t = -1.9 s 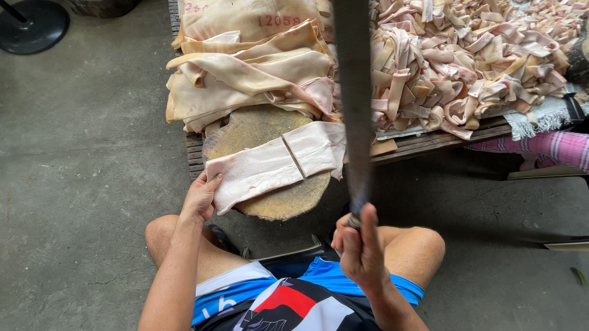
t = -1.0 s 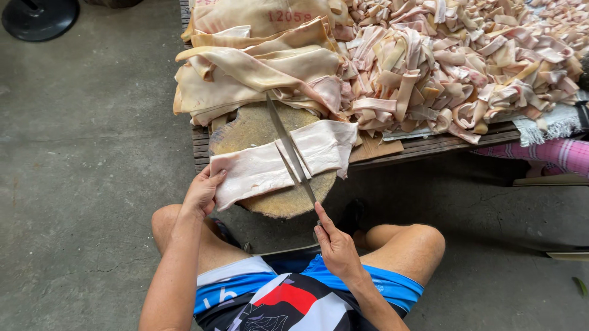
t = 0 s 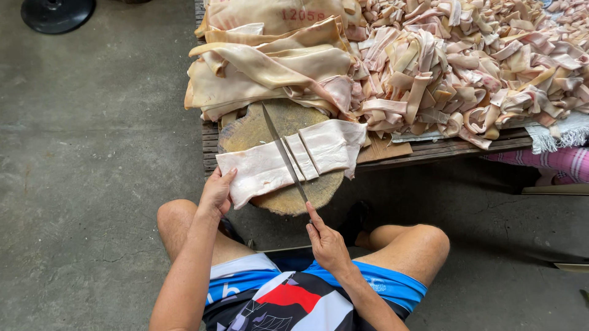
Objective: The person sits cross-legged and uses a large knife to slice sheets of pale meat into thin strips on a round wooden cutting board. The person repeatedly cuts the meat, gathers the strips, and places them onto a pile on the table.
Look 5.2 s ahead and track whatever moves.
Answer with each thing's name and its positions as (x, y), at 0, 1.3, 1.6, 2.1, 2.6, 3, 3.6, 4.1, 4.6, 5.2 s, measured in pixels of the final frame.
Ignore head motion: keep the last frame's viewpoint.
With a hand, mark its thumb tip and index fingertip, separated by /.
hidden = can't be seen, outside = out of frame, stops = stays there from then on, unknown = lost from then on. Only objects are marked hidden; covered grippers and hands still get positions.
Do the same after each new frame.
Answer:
large knife: (285, 157) (295, 168) (291, 163) (279, 151) (271, 162) (293, 155) (319, 112) (282, 167) (317, 113) (264, 158)
folded sheet of pale pork skin: (287, 161) (290, 161) (290, 163) (292, 158) (294, 156) (299, 156) (291, 157) (295, 155) (291, 157) (305, 152)
left hand: (235, 167)/(235, 158) (240, 167)/(240, 159) (241, 168)/(240, 161) (239, 171)/(240, 165) (238, 170)/(238, 162) (255, 166)/(257, 162) (250, 170)/(249, 171) (253, 170)/(254, 173) (235, 180)/(237, 184) (264, 170)/(248, 159)
right hand: (309, 226)/(310, 202) (321, 230)/(321, 206) (316, 225)/(317, 201) (309, 227)/(309, 199) (301, 230)/(298, 207) (311, 217)/(313, 193) (337, 239)/(354, 210) (307, 226)/(308, 202) (319, 242)/(332, 217) (297, 224)/(297, 198)

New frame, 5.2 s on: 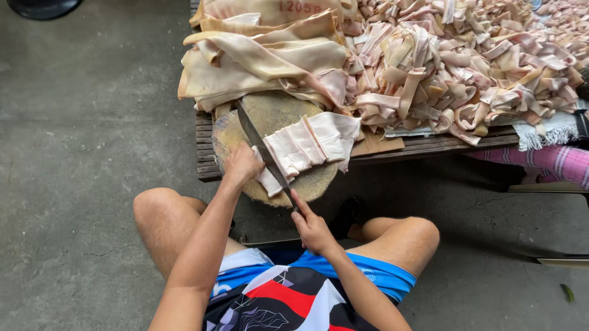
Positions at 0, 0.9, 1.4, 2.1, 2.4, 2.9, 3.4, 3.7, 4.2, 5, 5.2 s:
large knife: (263, 152) (323, 148) (388, 157) (364, 163) (385, 157) (388, 161) (369, 154) (332, 158) (300, 149) (297, 158) (296, 161)
folded sheet of pale pork skin: (306, 147) (353, 129) (353, 129) (353, 129) (353, 129) (334, 143) (336, 134) (278, 170) (264, 168) (260, 169) (258, 171)
bunch of pork skin strips: hidden (299, 156) (309, 157) (293, 164) (313, 94) hidden hidden hidden hidden hidden hidden
left hand: (262, 164)/(246, 152) (291, 163)/(303, 149) (287, 175)/(337, 152) (276, 170)/(279, 162) (317, 115)/(308, 103) (317, 146)/(296, 139) (300, 118)/(300, 109) (303, 140)/(319, 150) (241, 169)/(225, 163) (223, 159)/(227, 152) (224, 158)/(227, 152)
right hand: (294, 218)/(295, 193) (339, 220)/(345, 194) (378, 214)/(389, 196) (358, 224)/(369, 204) (368, 217)/(381, 201) (371, 216)/(383, 201) (363, 218)/(373, 198) (339, 222)/(346, 200) (321, 226)/(325, 200) (311, 214)/(316, 190) (318, 231)/(321, 206)

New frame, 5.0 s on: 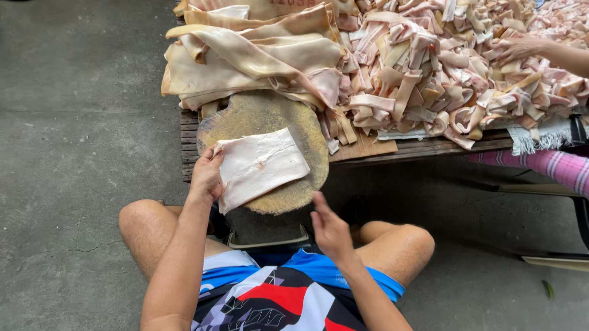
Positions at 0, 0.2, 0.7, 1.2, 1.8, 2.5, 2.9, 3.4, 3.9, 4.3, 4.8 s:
large knife: (297, 154) (296, 156) (296, 146) (332, 108) (299, 156) (312, 107) (284, 154) (287, 150) (297, 140) (277, 139) (286, 156)
left hand: (221, 153)/(224, 146) (221, 151)/(225, 145) (222, 151)/(225, 145) (225, 152)/(228, 144) (224, 152)/(226, 145) (240, 154)/(240, 147) (242, 151)/(243, 145) (236, 146)/(235, 140) (256, 162)/(241, 157) (232, 161)/(225, 154) (232, 155)/(227, 149)
right hand: (312, 213)/(317, 190) (317, 228)/(321, 203) (311, 224)/(316, 199) (336, 232)/(353, 204) (313, 230)/(318, 205) (329, 232)/(344, 203) (301, 222)/(303, 196) (311, 222)/(312, 195) (319, 216)/(323, 190) (310, 221)/(312, 193) (309, 223)/(310, 196)

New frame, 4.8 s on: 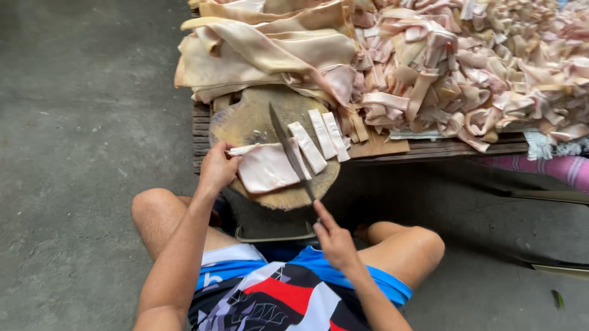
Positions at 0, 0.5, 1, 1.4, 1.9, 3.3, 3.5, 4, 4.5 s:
large knife: (291, 154) (277, 149) (299, 124) (301, 132) (272, 135) (281, 145) (337, 128) (383, 140) (378, 143)
folded sheet of pale pork skin: (265, 167) (264, 165) (269, 166) (263, 155) (264, 161) (262, 155) hidden hidden hidden
bunch of pork skin strips: (318, 141) (318, 141) (318, 141) (318, 141) (318, 141) (318, 141) (315, 148) (410, 116) (394, 103)
left hand: (236, 153)/(231, 146) (241, 154)/(239, 147) (241, 154)/(240, 148) (243, 149)/(243, 143) (244, 149)/(243, 142) (245, 153)/(237, 141) (291, 144)/(275, 127) (287, 167)/(340, 136) (299, 151)/(309, 139)
right hand: (313, 222)/(314, 194) (301, 221)/(302, 195) (314, 226)/(323, 204) (317, 214)/(321, 188) (307, 220)/(308, 190) (312, 213)/(312, 187) (343, 208)/(353, 180) (373, 214)/(387, 193) (369, 213)/(382, 193)

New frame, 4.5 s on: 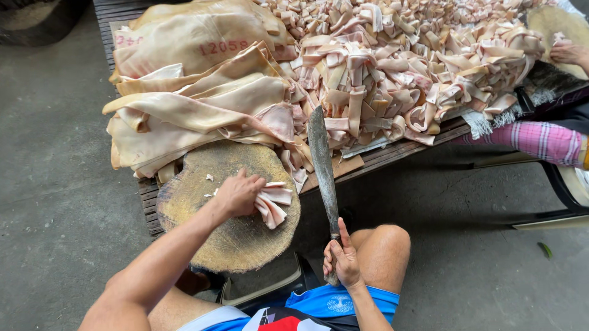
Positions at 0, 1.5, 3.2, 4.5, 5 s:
large knife: (324, 173) (318, 168) (357, 159) (277, 138) (250, 187)
long sheet of pinkish pork skin: hidden (199, 116) hidden (228, 210) (224, 210)
left hand: (251, 202)/(258, 186) (150, 104)/(116, 118) unknown
right hand: (334, 244)/(341, 220) (332, 240)/(339, 216) (355, 232)/(365, 210) (316, 257)/(321, 225) (298, 257)/(293, 231)

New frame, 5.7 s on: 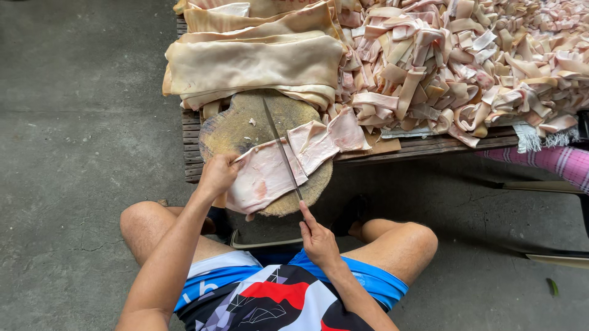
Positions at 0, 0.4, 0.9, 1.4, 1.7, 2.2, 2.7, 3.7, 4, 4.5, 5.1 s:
large knife: (282, 150) (370, 116) (287, 157) (286, 151) (299, 119) (278, 152) (311, 134) (285, 148) (309, 133) (317, 106) (291, 148)
long sheet of pinkish pork skin: (271, 167) (266, 168) (258, 172) (259, 170) (263, 171) (257, 171) (269, 169) (261, 171) (267, 172) (270, 171) (262, 172)
left hand: (241, 164)/(244, 164) (235, 157)/(237, 156) (236, 158)/(236, 155) (237, 158)/(239, 155) (240, 157)/(242, 153) (239, 154)/(239, 152) (263, 156)/(255, 150) (240, 156)/(239, 149) (252, 156)/(252, 151) (252, 154)/(250, 153) (250, 153)/(242, 144)
right hand: (301, 223)/(302, 199) (340, 238)/(361, 220) (318, 225)/(318, 199) (309, 224)/(310, 199) (325, 224)/(330, 193) (306, 225)/(306, 200) (325, 212)/(331, 187) (307, 220)/(309, 197) (323, 212)/(328, 186) (330, 231)/(341, 203) (310, 218)/(313, 194)

